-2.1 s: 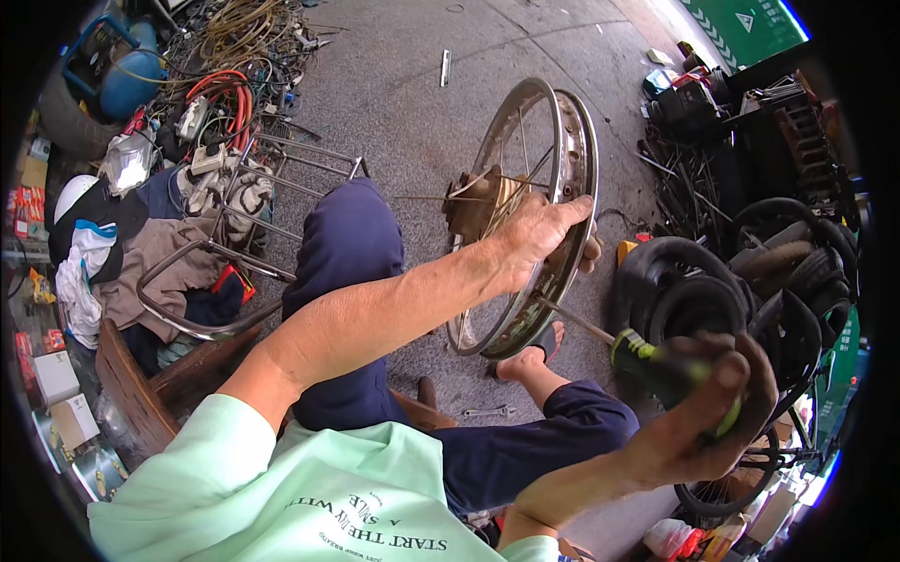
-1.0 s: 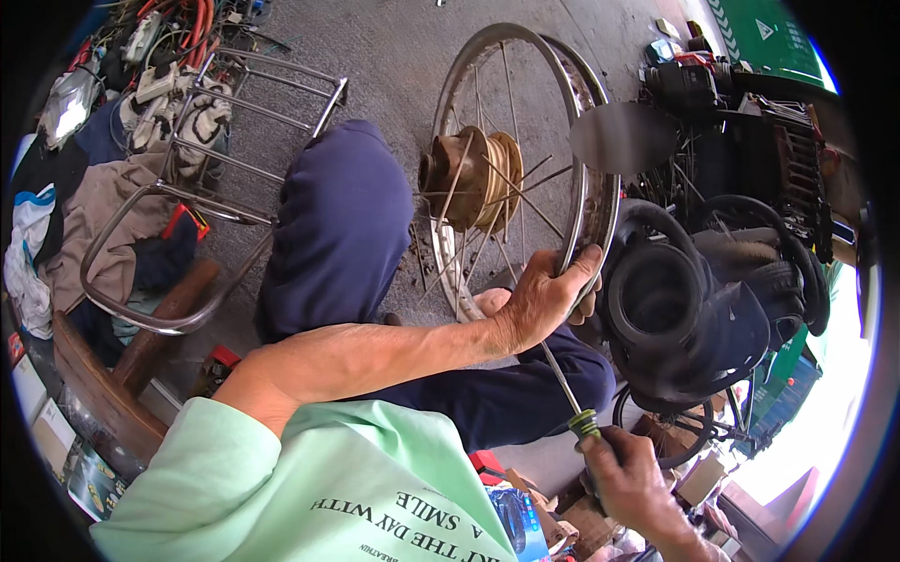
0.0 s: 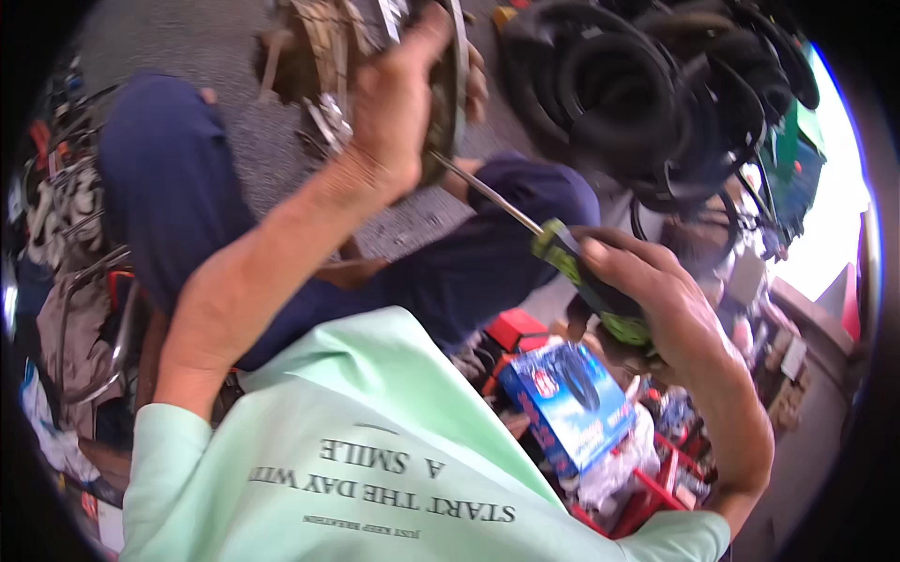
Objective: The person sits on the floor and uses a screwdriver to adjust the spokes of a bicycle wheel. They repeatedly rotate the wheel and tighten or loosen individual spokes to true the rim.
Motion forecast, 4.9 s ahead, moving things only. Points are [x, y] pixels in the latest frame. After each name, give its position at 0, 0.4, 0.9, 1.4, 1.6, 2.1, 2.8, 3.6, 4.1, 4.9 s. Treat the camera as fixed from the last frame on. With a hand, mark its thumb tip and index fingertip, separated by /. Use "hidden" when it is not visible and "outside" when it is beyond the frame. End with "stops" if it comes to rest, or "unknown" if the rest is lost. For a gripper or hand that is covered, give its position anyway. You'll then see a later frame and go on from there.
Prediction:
metal spoked wheel with rusty hub: [368, 59] [436, 140] [451, 156] [378, 118] [379, 113] [366, 108] [371, 91] [362, 83] [367, 84] [379, 34]
green and black screwdriver: [555, 246] [551, 282] [551, 275] [562, 280] [559, 286] [566, 276] [574, 255] [586, 240] [582, 247] [605, 92]
left hand: [450, 35]/[483, 81] [448, 44]/[473, 92] [453, 51]/[477, 100] [453, 59]/[484, 109] [466, 57]/[493, 109] [449, 44]/[483, 94] [456, 42]/[490, 91] [450, 30]/[485, 72] [454, 28]/[487, 74] outside
right hand: [602, 254]/[578, 268] [557, 302]/[557, 291] [575, 319]/[584, 266] [570, 302]/[581, 315] [588, 325]/[589, 284] [604, 273]/[587, 311] [621, 280]/[623, 263] [631, 250]/[633, 261] [627, 286]/[631, 240] [677, 149]/[696, 46]

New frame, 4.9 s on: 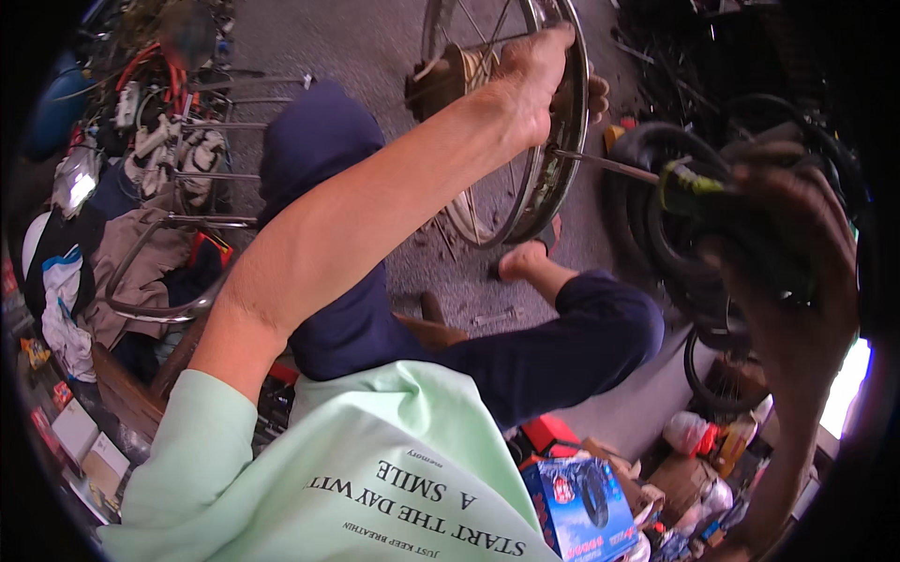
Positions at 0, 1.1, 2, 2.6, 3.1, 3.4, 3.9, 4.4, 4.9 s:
metal spoked wheel with rusty hub: [506, 105] [489, 57] [497, 68] [468, 51] [481, 38] [468, 35] [443, 26] [420, 45] [432, 76]
green and black screwdriver: [678, 185] [699, 26] [729, 0] [766, 132] [500, 125] [488, 153] [522, 166] [552, 179] [547, 194]
left hand: [568, 32]/[589, 70] [540, 2]/[529, 39] [476, 74]/[506, 65] [472, 66]/[481, 57] [486, 46]/[490, 37] [476, 36]/[478, 30] [461, 46]/[452, 42] [376, 29]/[381, 27] [392, 63]/[399, 53]
right hand: [722, 231]/[738, 153] [715, 8]/outside unknown

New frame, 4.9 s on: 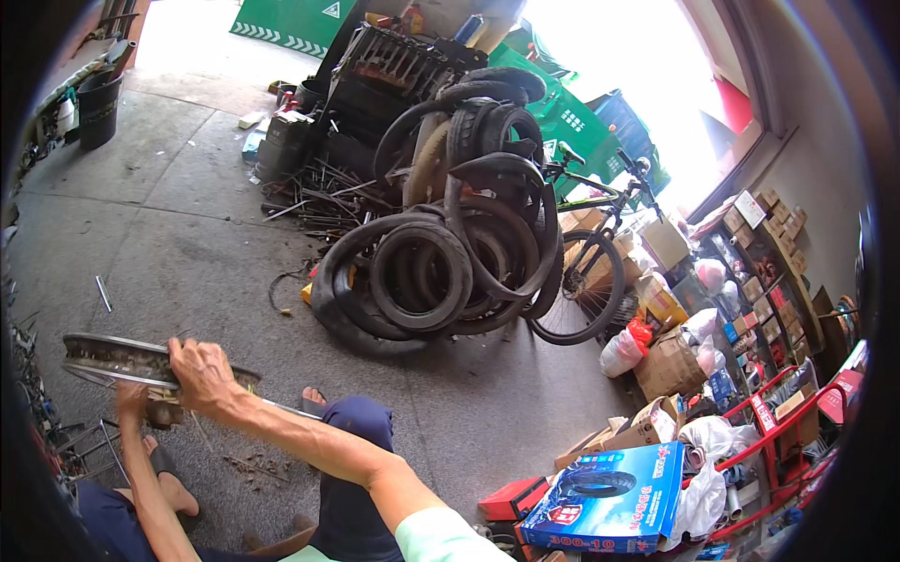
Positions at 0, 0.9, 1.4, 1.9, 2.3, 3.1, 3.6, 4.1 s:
metal spoked wheel with rusty hub: [157, 377] [174, 351] [168, 342] [161, 343] [145, 336] [146, 334] [155, 353] [165, 341]
left hand: [141, 377]/[140, 366] [97, 346]/[100, 322] [113, 318]/[116, 288] [88, 338]/[87, 318] [75, 333]/[75, 314] [80, 327]/[79, 305] [91, 343]/[85, 322] [84, 344]/[82, 316]
right hand: [179, 383]/[176, 351] [259, 319]/[262, 294] [268, 325]/[273, 308] [247, 314]/[249, 296] [240, 314]/[241, 293] [243, 314]/[242, 291] [241, 330]/[241, 305] [273, 316]/[271, 289]

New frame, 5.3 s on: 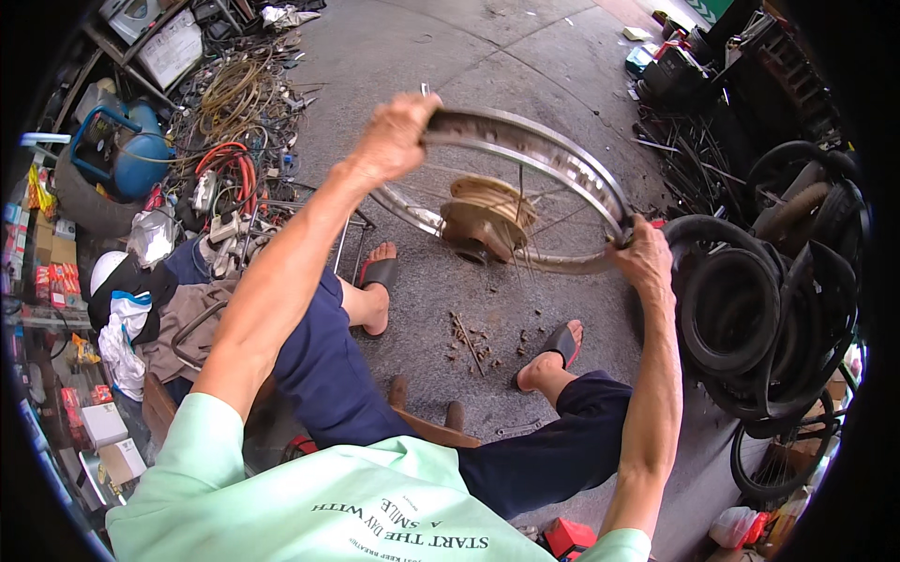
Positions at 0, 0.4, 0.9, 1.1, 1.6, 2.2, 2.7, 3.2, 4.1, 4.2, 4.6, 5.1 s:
metal spoked wheel with rusty hub: [501, 197] [490, 196] [486, 188] [481, 193] [487, 192] [480, 195] [486, 199] [480, 195] [465, 183] stops
green and black screwdriver: hidden hidden hidden hidden hidden hidden hidden hidden [559, 246] [554, 247] [553, 237] [582, 272]
left hand: [412, 135]/[432, 112] [402, 148]/[407, 119] [386, 132]/[402, 112] [386, 140]/[401, 118] [399, 127]/[350, 91] [493, 169]/[499, 160] [500, 177]/[502, 170] [521, 211]/[529, 196] [518, 197]/[507, 194] [515, 208]/[508, 203] [492, 191]/[483, 203] [500, 192]/[499, 195]
right hand: [617, 240]/[629, 227] [614, 225]/[625, 213] [609, 242]/[623, 222] [592, 242]/[608, 225] [583, 243]/[601, 230] [559, 262]/[590, 249] [550, 273]/[586, 260] [540, 264]/[576, 257] [526, 240]/[534, 235] [521, 238]/[528, 235] [520, 231]/[525, 221] [501, 248]/[501, 236]

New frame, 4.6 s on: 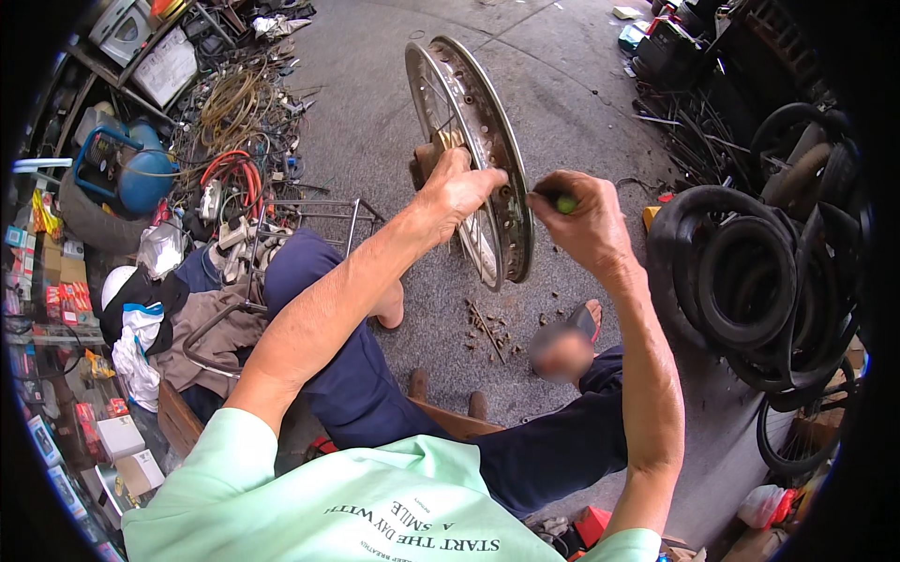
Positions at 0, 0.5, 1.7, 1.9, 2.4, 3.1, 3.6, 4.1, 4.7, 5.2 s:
green and black screwdriver: [565, 205] [597, 241] [600, 175] [583, 174] [570, 160] [558, 184] [553, 188] [548, 190] [544, 185] [555, 188]
left hand: [499, 163]/[491, 178] [506, 164]/[506, 168] [518, 179]/[510, 185] [521, 181]/[509, 191] [519, 177]/[514, 187] [521, 176]/[513, 203] [525, 189]/[511, 200] [529, 179]/[512, 185] [530, 182]/[513, 196] [508, 212]/[506, 220]
right hand: [531, 201]/[535, 191] [513, 222]/[512, 209] [711, 90]/[679, 75] [680, 74]/[653, 70] [523, 99]/[566, 69] [564, 179]/[597, 135] [572, 165]/[598, 139] [581, 197]/[586, 147] [577, 200]/[582, 148] [580, 177]/[615, 141]

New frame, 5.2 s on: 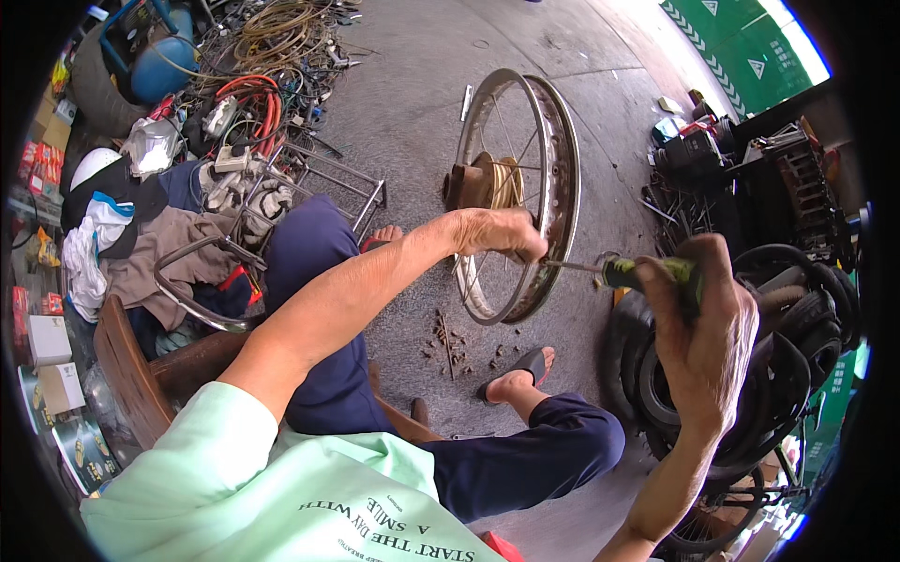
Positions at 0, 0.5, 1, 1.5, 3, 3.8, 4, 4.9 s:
metal spoked wheel with rusty hub: [515, 194] [514, 188] [511, 176] [518, 180] [515, 235] [513, 209] [515, 211] [517, 200]
green and black screwdriver: [623, 273] [622, 262] [564, 331] [536, 274] [570, 353] [579, 321] [579, 324] [579, 312]
left hand: [536, 257]/[527, 261] [516, 246]/[524, 242] [525, 215]/[539, 200] [512, 185]/[532, 183] [514, 104]/[522, 113] [532, 234]/[540, 222] [537, 229]/[547, 220] [544, 214]/[558, 203]
right hand: [644, 273]/[680, 262] [648, 264]/[684, 242] [564, 258]/[573, 257] [515, 262]/[546, 260] [543, 309]/[543, 287] [563, 257]/[565, 251] [560, 260]/[563, 258] [563, 243]/[566, 243]

